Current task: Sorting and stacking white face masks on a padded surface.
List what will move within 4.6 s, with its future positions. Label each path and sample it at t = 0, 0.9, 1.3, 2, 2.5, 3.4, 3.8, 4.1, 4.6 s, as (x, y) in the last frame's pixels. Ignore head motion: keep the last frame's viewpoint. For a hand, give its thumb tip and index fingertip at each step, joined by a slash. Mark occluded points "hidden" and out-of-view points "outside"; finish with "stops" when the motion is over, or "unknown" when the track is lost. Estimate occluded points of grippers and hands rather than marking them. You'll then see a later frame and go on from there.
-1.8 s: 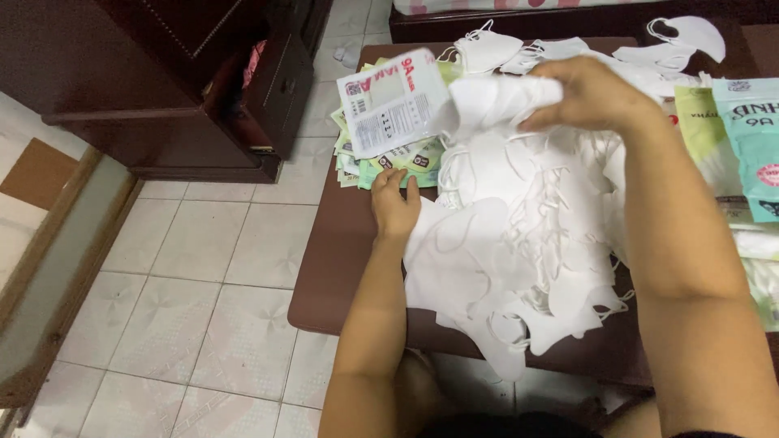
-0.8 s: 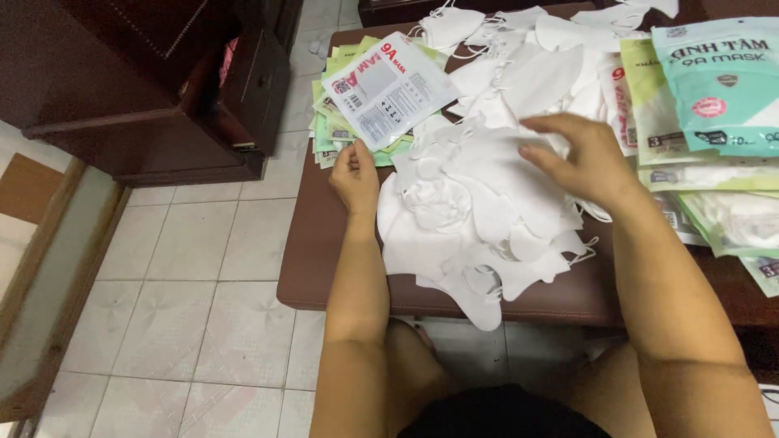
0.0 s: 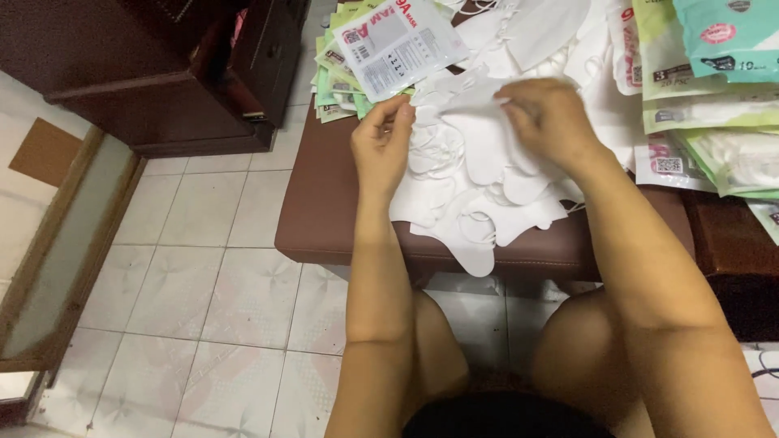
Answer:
stack of white face masks: hidden hidden (381, 197) (321, 149) (400, 117) (475, 162) (376, 113) (383, 114) (387, 121)
white face mask: (481, 122) (474, 123) (466, 125) (466, 125) (473, 125) (489, 156) (381, 104) (387, 108) (387, 118)
white face mask: hidden hidden hidden hidden hidden hidden (488, 186) (488, 186) (503, 167)
left hand: (407, 108)/(407, 98) (408, 122)/(412, 110) (382, 151)/(374, 144) (319, 146)/(303, 138) (362, 109)/(368, 95) (458, 142)/(467, 124) (339, 118)/(329, 104) (347, 123)/(310, 93) (362, 131)/(372, 103)
right hand: (513, 111)/(501, 95) (494, 155)/(485, 125) (498, 153)/(483, 125) (490, 156)/(488, 129) (476, 165)/(466, 138) (487, 138)/(496, 125) (493, 149)/(502, 115) (498, 178)/(499, 139) (538, 135)/(530, 127)

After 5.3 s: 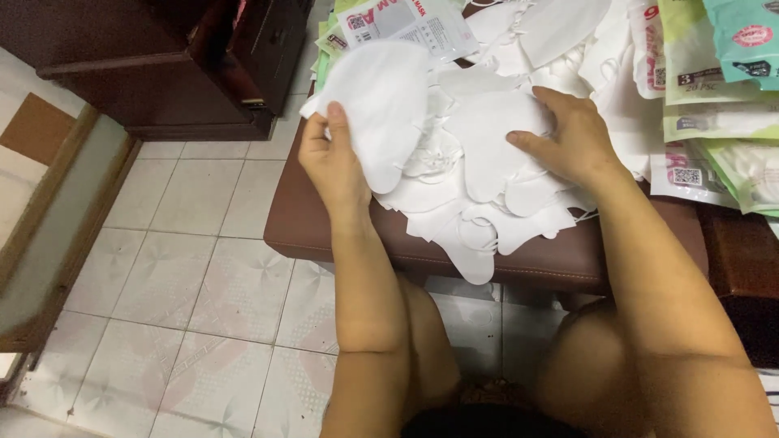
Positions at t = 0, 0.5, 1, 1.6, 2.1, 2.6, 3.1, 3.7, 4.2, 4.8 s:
stack of white face masks: (371, 112) (408, 116) (448, 124) (372, 102) (467, 126) (484, 130) (429, 114) (391, 109) (395, 109) (422, 115)
white face mask: (375, 107) (411, 112) hidden hidden hidden hidden hidden hidden hidden hidden
white face mask: (497, 136) (547, 88) (458, 108) (375, 92) hidden hidden hidden hidden hidden hidden
white face mask: hidden hidden hidden (472, 60) (483, 106) (491, 111) (433, 98) (391, 90) (395, 89) (422, 96)
white face mask: hidden hidden hidden hidden hidden hidden (516, 108) (491, 99) (509, 113) (576, 93)
left hand: (330, 105)/(345, 110) (370, 108)/(380, 117) (405, 112)/(407, 106) (334, 109)/(338, 102) (424, 115)/(425, 102) (452, 114)/(451, 111) (402, 103)/(394, 106) (363, 105)/(359, 99) (369, 108)/(372, 98) (397, 110)/(397, 105)
right hand: (517, 136)/(539, 92) (598, 77)/(611, 37) (528, 102)/(529, 82) (512, 69)/(506, 62) (542, 96)/(538, 91) (541, 97)/(538, 96) (547, 126)/(551, 101) (535, 115)/(527, 102) (556, 138)/(555, 119) (605, 98)/(617, 39)

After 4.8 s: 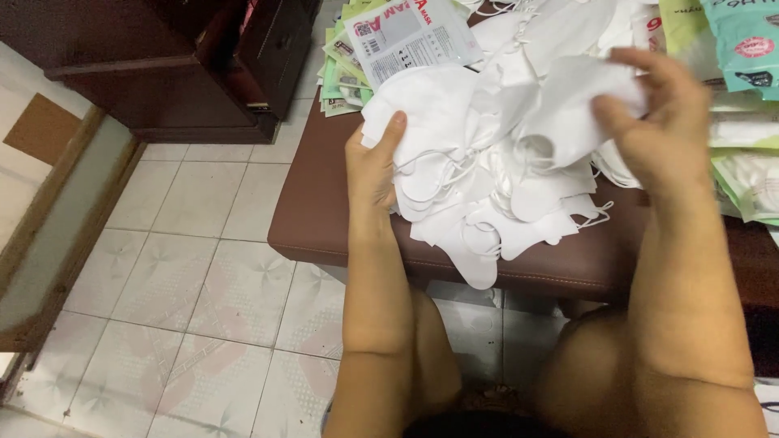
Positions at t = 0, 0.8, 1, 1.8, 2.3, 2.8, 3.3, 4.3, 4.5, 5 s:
stack of white face masks: (422, 125) (467, 152) (408, 121) (429, 132) (458, 151) (354, 120) (364, 111) (426, 134) (430, 131) (393, 117)
white face mask: (575, 107) (480, 136) (409, 102) (429, 116) hidden hidden hidden hidden hidden hidden
white face mask: hidden hidden (510, 116) (556, 107) (464, 133) (350, 99) (359, 96) hidden hidden hidden
white face mask: hidden hidden hidden hidden hidden (453, 105) (446, 85) (427, 113) (434, 112) (385, 98)
left hand: (398, 121)/(398, 115) (447, 134)/(435, 132) (384, 117)/(382, 114) (404, 123)/(403, 120) (429, 133)/(423, 122) (321, 115)/(339, 100) (327, 116)/(338, 102) (412, 131)/(411, 123) (411, 130)/(404, 115) (365, 116)/(360, 106)
right hand: (603, 112)/(614, 55) (542, 115)/(548, 82) (546, 139)/(543, 100) (605, 107)/(636, 55) (525, 128)/(538, 93) (492, 127)/(485, 109) (467, 109)/(479, 54) (490, 98)/(484, 32) (479, 102)/(480, 73) (503, 78)/(506, 58)

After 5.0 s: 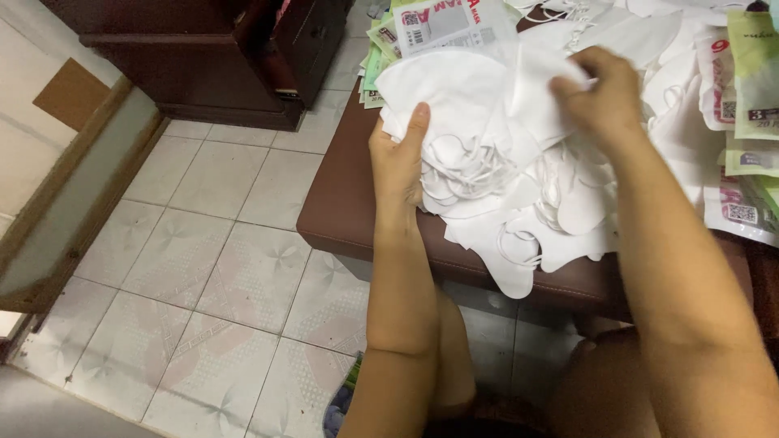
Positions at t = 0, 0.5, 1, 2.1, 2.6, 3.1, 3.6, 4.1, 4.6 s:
stack of white face masks: (448, 116) (471, 128) (506, 141) (477, 150) (486, 158) (489, 159) (485, 157) (521, 178) (480, 155)
white face mask: (444, 95) (474, 109) (512, 122) hidden hidden hidden hidden hidden hidden
white face mask: (536, 97) (578, 153) (648, 107) (483, 136) (492, 143) (495, 144) (490, 142) hidden hidden
white face mask: hidden hidden hidden (572, 160) (573, 160) (574, 169) (629, 133) (535, 170) (484, 139)
left hand: (422, 111)/(415, 100) (447, 120)/(424, 94) (479, 136)/(462, 86) (442, 120)/(438, 120) (457, 127)/(453, 127) (459, 128)/(457, 127) (456, 126)/(454, 127) (515, 151)/(502, 140) (449, 127)/(435, 120)
right hand: (560, 88)/(566, 68) (613, 143)/(623, 113) (699, 106)/(712, 92) (603, 163)/(620, 146) (605, 161)/(613, 153) (593, 178)/(616, 147) (670, 124)/(676, 116) (564, 157)/(571, 148) (611, 169)/(632, 141)

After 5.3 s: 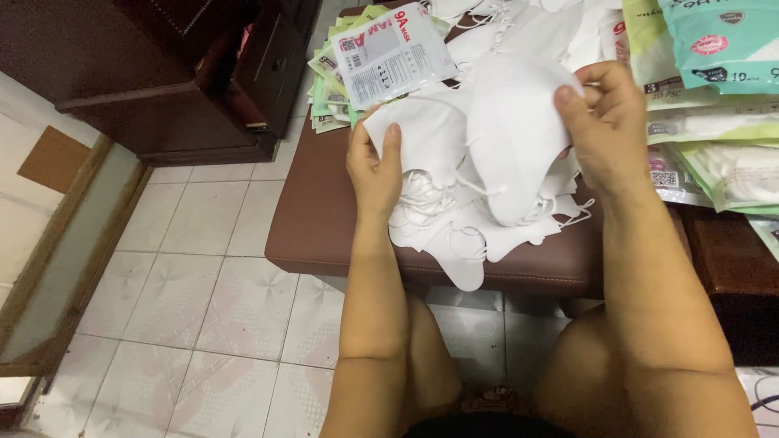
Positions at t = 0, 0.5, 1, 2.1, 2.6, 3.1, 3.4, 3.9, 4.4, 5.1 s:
stack of white face masks: (420, 148) (432, 154) (405, 142) (421, 145) (415, 145) (446, 166) (424, 153) (430, 155) (459, 182) (429, 155)
white face mask: (517, 128) (441, 148) (408, 134) (425, 141) (417, 141) hidden hidden hidden hidden hidden
white face mask: hidden hidden (514, 152) (512, 155) (544, 122) (454, 154) (427, 141) (432, 143) hidden hidden
white face mask: hidden hidden hidden hidden hidden hidden (512, 154) (523, 153) (467, 173) (431, 139)
left hand: (396, 131)/(390, 124) (413, 133)/(364, 100) (377, 137)/(386, 117) (390, 139)/(394, 120) (384, 140)/(388, 122) (428, 144)/(424, 136) (398, 135)/(365, 97) (403, 143)/(407, 123) (418, 134)/(434, 134) (399, 132)/(401, 128)
right hand: (560, 96)/(572, 82) (509, 119)/(515, 108) (534, 147)/(548, 121) (532, 153)/(540, 138) (565, 108)/(583, 87) (496, 133)/(512, 96) (536, 153)/(545, 119) (543, 140)/(546, 126) (490, 148)/(494, 136) (534, 134)/(540, 124)

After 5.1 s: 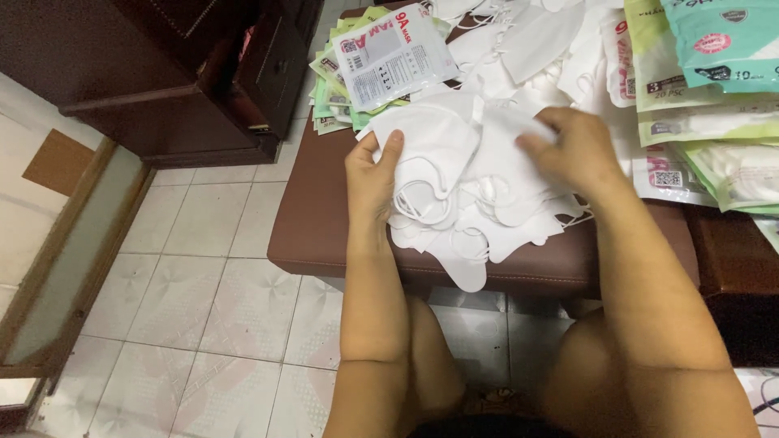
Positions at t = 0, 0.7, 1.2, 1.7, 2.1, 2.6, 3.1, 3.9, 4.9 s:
stack of white face masks: (426, 156) (437, 159) (445, 158) (373, 132) (333, 131) (339, 128) (425, 139) (434, 136) (429, 123)
white face mask: (509, 144) (521, 134) (451, 146) (373, 120) (329, 118) (336, 113) (427, 124) hidden hidden
white face mask: hidden hidden hidden hidden (423, 123) (420, 117) (549, 64) (437, 126) (429, 111)
white face mask: hidden hidden hidden hidden hidden hidden hidden (515, 133) (569, 56)
left hand: (396, 133)/(398, 129) (412, 131)/(418, 131) (421, 138)/(417, 137) (335, 125)/(340, 121) (306, 131)/(317, 118) (299, 129)/(307, 128) (395, 128)/(395, 123) (413, 130)/(402, 130) (397, 132)/(391, 119)
right hand: (531, 134)/(537, 124) (517, 127)/(524, 121) (501, 133)/(508, 119) (536, 165)/(535, 132) (475, 151)/(469, 131) (435, 125)/(436, 103) (590, 70)/(590, 71) (525, 123)/(544, 98) (640, 55)/(649, 48)

